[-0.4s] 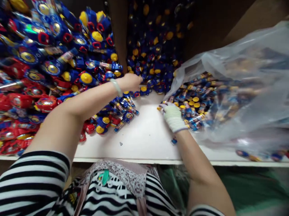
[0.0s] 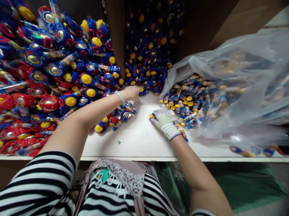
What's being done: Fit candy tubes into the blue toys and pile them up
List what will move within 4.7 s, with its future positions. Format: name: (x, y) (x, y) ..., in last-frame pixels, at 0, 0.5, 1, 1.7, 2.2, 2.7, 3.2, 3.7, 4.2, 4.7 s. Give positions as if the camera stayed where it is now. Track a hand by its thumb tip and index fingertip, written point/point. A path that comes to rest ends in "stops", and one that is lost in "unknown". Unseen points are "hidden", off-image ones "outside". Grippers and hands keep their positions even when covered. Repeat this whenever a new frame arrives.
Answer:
blue toy: (141, 91) (134, 112) (135, 116) (116, 90) (81, 17) hidden hidden hidden hidden hidden
candy tube: (154, 118) (146, 123) (145, 127) (135, 96) hidden hidden hidden hidden hidden hidden
blue toy: hidden (141, 91) (141, 91) (141, 91) (141, 91) (144, 94) (142, 111) (142, 115) (141, 118) outside
candy tube: (173, 137) (173, 137) (173, 137) hidden hidden (158, 118) (154, 121) (153, 126) (148, 128) outside
left hand: (136, 100)/(139, 95) (140, 108)/(139, 109) (138, 113)/(139, 114) (118, 85)/(118, 85) (95, 23)/(90, 18) (148, 96)/(144, 92) (143, 116)/(146, 109) (143, 119)/(146, 112) (140, 122)/(145, 116) (75, 4)/outside
right hand: (152, 117)/(153, 115) (143, 122)/(143, 118) (140, 124)/(140, 125) (152, 129)/(151, 124) (169, 135)/(172, 132) (156, 119)/(155, 114) (152, 122)/(152, 117) (150, 124)/(151, 122) (142, 126)/(143, 126) (173, 127)/(171, 123)

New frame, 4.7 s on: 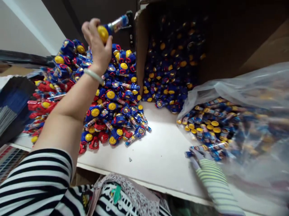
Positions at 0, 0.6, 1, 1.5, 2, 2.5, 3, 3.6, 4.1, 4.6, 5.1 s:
blue toy: hidden (163, 103) (164, 121) (162, 140) (157, 143) (152, 138) (117, 36) hidden hidden hidden hidden
candy tube: (192, 154) (181, 148) (179, 144) (171, 150) (164, 158) (159, 149) (126, 27) hidden hidden hidden hidden
blue toy: hidden hidden (172, 116) (172, 116) (172, 116) (172, 116) (172, 116) (172, 117) (167, 127) (158, 134) (155, 139)
candy tube: (209, 172) (209, 172) (209, 172) (209, 172) (209, 172) (209, 172) (209, 172) (208, 171) (196, 161) (168, 151) (164, 156)
left hand: (115, 45)/(104, 28) (160, 105)/(163, 100) (160, 125)/(165, 117) (159, 141)/(163, 140) (155, 141)/(158, 142) (150, 138)/(154, 137) (124, 36)/(118, 39) (171, 120)/(176, 114) (169, 131)/(172, 123) (162, 134)/(163, 128) (163, 141)/(162, 137)
right hand: (193, 157)/(191, 150) (183, 149)/(183, 146) (177, 146)/(176, 142) (166, 149)/(166, 149) (162, 150)/(159, 159) (156, 143)/(154, 144) (174, 151)/(171, 145) (207, 166)/(207, 164) (191, 161)/(192, 156) (165, 150)/(166, 143) (159, 152)/(156, 154)

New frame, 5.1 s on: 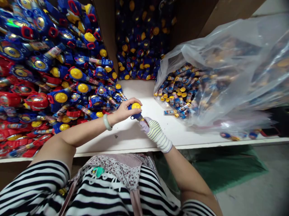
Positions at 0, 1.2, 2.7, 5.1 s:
candy tube: (144, 122) (140, 130) hidden hidden
left hand: (141, 109)/(141, 106) (140, 111)/(139, 110) (136, 79)/(137, 72) unknown
right hand: (140, 120)/(139, 123) (139, 121)/(135, 126) (168, 115)/(168, 111) (147, 117)/(144, 114)

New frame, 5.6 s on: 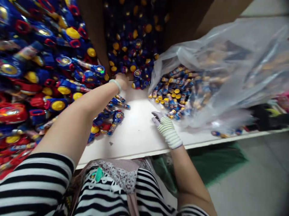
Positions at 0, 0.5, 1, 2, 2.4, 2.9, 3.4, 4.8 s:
blue toy: (126, 78) (131, 90) (129, 107) outside hidden hidden hidden hidden
candy tube: hidden (153, 110) (142, 117) outside hidden hidden hidden hidden
blue toy: hidden hidden (139, 83) (139, 83) (139, 83) (137, 91) (131, 107) (118, 106)
candy tube: hidden hidden hidden hidden (167, 103) (157, 114) (142, 117) (129, 122)
left hand: (130, 91)/(128, 83) (132, 87)/(135, 83) (135, 107)/(132, 100) outside (81, 9)/outside (138, 95)/(139, 88) (133, 101)/(131, 104) (126, 109)/(122, 105)
right hand: (156, 117)/(154, 112) (152, 112)/(154, 107) (138, 117)/(140, 112) (158, 103)/(161, 96) (165, 104)/(169, 97) (155, 114)/(153, 109) (138, 118)/(137, 111) (128, 118)/(124, 125)

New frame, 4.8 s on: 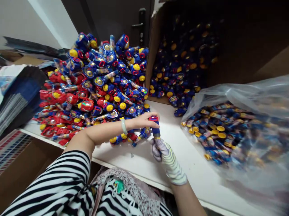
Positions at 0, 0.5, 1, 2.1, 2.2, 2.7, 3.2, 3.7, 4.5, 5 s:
blue toy: (154, 124) (138, 45) hidden hidden hidden hidden hidden hidden hidden hidden
blue toy: hidden hidden (182, 113) (163, 135) (162, 139) (162, 147) (150, 120) (135, 46) hidden hidden
candy tube: hidden hidden (203, 141) (173, 153) (170, 154) (167, 163) (159, 137) hidden hidden hidden
blue toy: hidden hidden hidden hidden hidden hidden hidden hidden (170, 115) (163, 124)
left hand: (160, 130)/(157, 125) (142, 51)/(141, 38) (183, 119)/(183, 111) (162, 142)/(169, 135) (162, 145)/(170, 140) (159, 150)/(169, 145) (148, 126)/(155, 118) (142, 51)/(141, 46) (169, 118)/(171, 113) (164, 128)/(166, 123)
right hand: (158, 138)/(151, 143) (169, 145)/(165, 141) (202, 140)/(211, 139) (169, 150)/(168, 151) (168, 152)/(165, 157) (168, 151)/(158, 164) (162, 143)/(158, 135) (177, 142)/(174, 137) (183, 137)/(182, 133) (177, 141)/(175, 135)

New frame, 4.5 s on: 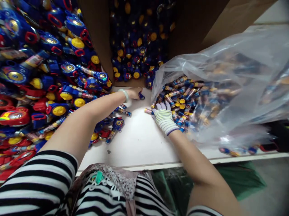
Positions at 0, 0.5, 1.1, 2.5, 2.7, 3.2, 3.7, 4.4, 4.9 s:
blue toy: (140, 95) (129, 110) (127, 124) hidden hidden hidden hidden hidden hidden
candy tube: (150, 112) (145, 117) (136, 137) hidden hidden hidden hidden hidden hidden
blue toy: hidden hidden hidden hidden hidden hidden hidden (151, 87) (145, 90)
candy tube: hidden hidden hidden (172, 107) (159, 104) (178, 73) (176, 80) (173, 89) (156, 110)
clear plastic bag of candy tubes: (226, 87) (226, 87) (226, 87) (226, 87) (226, 87) (226, 83) (221, 82) (228, 85) (234, 89)
left hand: (139, 99)/(141, 93) (130, 114)/(133, 108) (126, 128)/(132, 124) (143, 80)/(148, 76) unknown
right hand: (154, 114)/(153, 110) (147, 121)/(145, 116) (135, 131)/(131, 137) (171, 109)/(174, 105) (156, 107)/(155, 103) (178, 75)/(183, 67) unknown

